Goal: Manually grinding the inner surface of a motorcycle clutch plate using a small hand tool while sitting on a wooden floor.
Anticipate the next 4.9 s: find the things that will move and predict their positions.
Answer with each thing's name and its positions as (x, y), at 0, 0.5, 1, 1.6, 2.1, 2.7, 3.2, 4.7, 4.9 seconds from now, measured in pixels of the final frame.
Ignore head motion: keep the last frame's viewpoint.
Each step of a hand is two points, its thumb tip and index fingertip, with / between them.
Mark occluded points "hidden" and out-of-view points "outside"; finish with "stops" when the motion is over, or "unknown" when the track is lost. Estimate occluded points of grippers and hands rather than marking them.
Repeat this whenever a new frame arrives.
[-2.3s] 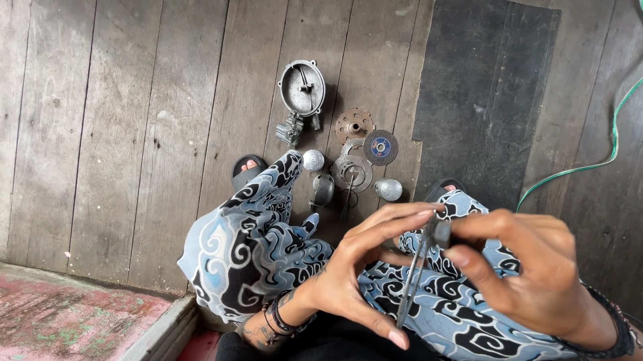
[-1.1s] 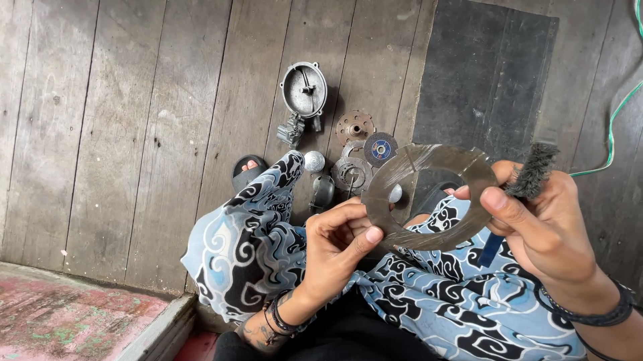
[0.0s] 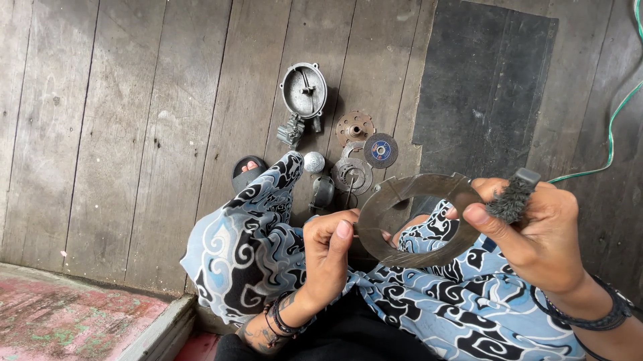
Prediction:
metal clutch plate ring: (420, 221) (425, 212) (398, 267) (399, 275) (402, 269) (403, 272) (421, 256) stops
small wire brush with blue handle: (509, 203) (532, 184) (498, 219) (486, 203) (454, 223) (447, 222) (434, 254) (425, 288) (431, 268)
left hand: (352, 223)/(379, 237) (363, 227)/(389, 233) (334, 330)/(418, 196) (346, 348)/(420, 210) (377, 349)/(405, 202) (385, 350)/(407, 207) (412, 340)/(419, 204) (406, 350)/(427, 217) (408, 349)/(426, 220)
right hand: (470, 215)/(469, 211) (502, 197)/(477, 182) (463, 237)/(451, 223) (467, 244)/(471, 173) (456, 238)/(461, 214) (445, 238)/(455, 213) (434, 267)/(439, 248) (428, 302)/(439, 284) (434, 283)/(440, 267)

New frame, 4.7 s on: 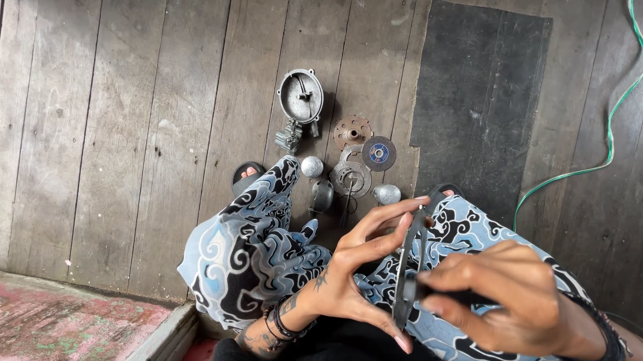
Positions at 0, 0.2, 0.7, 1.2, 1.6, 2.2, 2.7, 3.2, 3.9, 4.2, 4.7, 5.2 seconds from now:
metal clutch plate ring: (414, 263) (414, 262) (412, 273) (410, 276) (410, 271) (399, 258) (385, 246) (409, 274) (403, 262) (388, 252) (396, 264) (401, 264)
small wire brush with blue handle: (420, 291) (426, 270) (419, 302) (426, 264) (424, 255) (400, 309) (399, 297) (418, 261) (421, 222) (415, 220) (422, 215) (420, 215)
left hand: (403, 353)/(418, 219) (404, 352)/(417, 222) (397, 357)/(424, 228) (397, 353)/(426, 228) (400, 342)/(427, 218) (392, 338)/(419, 211) (389, 329)/(387, 182) (401, 339)/(419, 225) (399, 335)/(410, 219) (396, 325)/(381, 202) (394, 335)/(397, 219) (399, 331)/(404, 218)
right hand: (424, 304)/(434, 286) (429, 286)/(434, 269) (426, 314)/(433, 294) (432, 278)/(442, 266) (430, 269)/(439, 255) (409, 318)/(418, 306) (409, 305)/(415, 297) (421, 275)/(432, 268) (431, 241)/(437, 235) (427, 237)/(431, 229) stops

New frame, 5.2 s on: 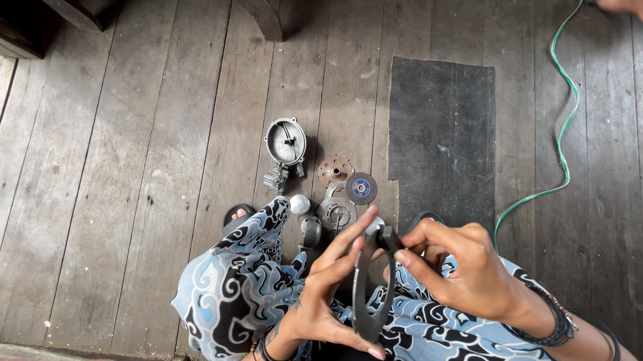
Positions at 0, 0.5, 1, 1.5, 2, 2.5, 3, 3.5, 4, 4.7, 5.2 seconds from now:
metal clutch plate ring: (375, 287) (385, 295) (387, 295) (389, 294) (384, 295) (392, 296) (385, 296) (394, 297) (384, 296) stops
small wire brush with blue handle: (393, 244) (401, 249) (399, 252) (403, 246) (396, 262) (407, 246) (398, 257) (403, 246) (390, 261) (396, 260) (396, 263)
left hand: (382, 354)/(371, 243) outside/(387, 257) outside/(388, 263) outside/(393, 266) (388, 360)/(381, 264) outside/(400, 273) (390, 359)/(388, 266) (402, 360)/(394, 273) (396, 344)/(382, 259) (390, 357)/(390, 266) (392, 360)/(386, 272)
right hand: (404, 260)/(407, 254) (411, 264)/(416, 262) (409, 269)/(415, 265) (412, 263)/(417, 259) (405, 280)/(415, 278) (416, 263)/(421, 260) (407, 274)/(416, 273) (413, 262)/(422, 260) (400, 281)/(410, 277) (406, 277)/(414, 274) (408, 280)/(414, 276)

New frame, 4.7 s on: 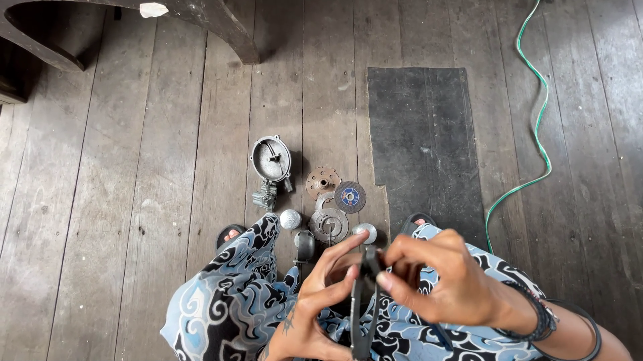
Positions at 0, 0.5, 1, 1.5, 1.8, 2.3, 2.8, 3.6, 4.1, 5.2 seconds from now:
small wire brush with blue handle: (374, 267) (375, 270) (377, 264) (372, 276) (373, 274) (374, 263) (371, 282) (375, 253) (370, 269) (372, 264)
left hand: outside/(363, 274) outside/(359, 280) outside/(369, 277) (374, 356)/(358, 274) (368, 359)/(354, 280) outside/(363, 280) (374, 355)/(354, 276) (374, 355)/(363, 270) (369, 360)/(352, 271) (367, 360)/(353, 288)
right hand: (385, 282)/(393, 279) (387, 286)/(392, 281) (388, 279)/(397, 277) (383, 295)/(393, 292) (384, 291)/(395, 286) (386, 277)/(392, 273) (382, 299)/(387, 291) (386, 266)/(395, 261) (382, 285)/(390, 277) (379, 278)/(392, 274)

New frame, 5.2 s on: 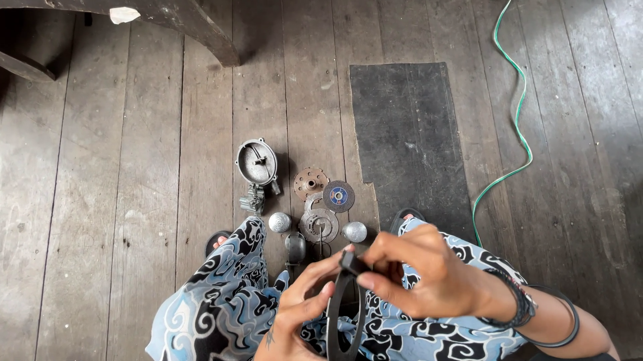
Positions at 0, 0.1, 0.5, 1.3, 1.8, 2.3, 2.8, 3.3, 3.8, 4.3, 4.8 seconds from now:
metal clutch plate ring: (346, 311) (342, 310) (335, 303) (340, 307) (344, 304) (351, 299) (351, 305) (345, 304) (340, 314) (346, 320) (346, 317)
small wire brush with blue handle: (355, 267) (353, 283) (349, 271) (358, 257) (358, 289) (358, 261) (361, 334) (359, 275) (361, 355) (368, 324) (367, 280)
left hand: outside/(334, 294) (344, 358)/(328, 291) outside/(322, 271) outside/(334, 275) outside/(339, 279) outside/(353, 282) outside/(352, 290) outside/(345, 276) outside/(348, 279) outside/(354, 275) outside/(352, 269)
right hand: (363, 281)/(375, 276) (362, 297)/(373, 293) (359, 284)/(365, 277) (369, 269)/(374, 267) (368, 302)/(376, 296) (368, 276)/(374, 271) (371, 342)/(380, 334) (368, 288)/(374, 278) (371, 349)/(370, 348) (370, 333)/(375, 320) (370, 292)/(380, 287)

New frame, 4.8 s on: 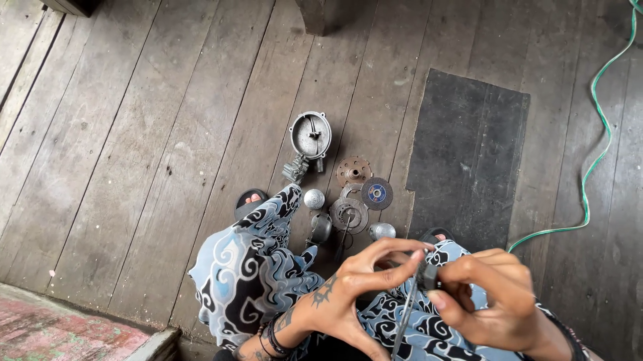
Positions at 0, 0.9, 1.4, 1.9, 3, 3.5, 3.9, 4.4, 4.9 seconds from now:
metal clutch plate ring: (410, 306) (408, 302) (412, 305) (405, 301) (411, 304) (395, 287) (362, 261) (384, 269) (365, 266)
small wire brush with blue handle: (432, 279) (415, 325) (436, 298) (426, 296) (459, 287) (411, 328) (415, 301) (421, 289) (422, 287)
left hand: outside/(426, 263) outside/(427, 259) outside/(431, 263) outside/(421, 253) (386, 355)/(432, 257) (385, 353)/(408, 224) (362, 330)/(354, 197) (392, 341)/(372, 240) (381, 325)/(359, 227)
right hand: (433, 291)/(445, 290) (413, 339)/(420, 323) (435, 314)/(442, 300) (424, 311)/(432, 299) (450, 295)/(464, 285) (415, 335)/(417, 317) (424, 308)/(427, 296) (430, 304)/(429, 284) (421, 294)/(426, 285)

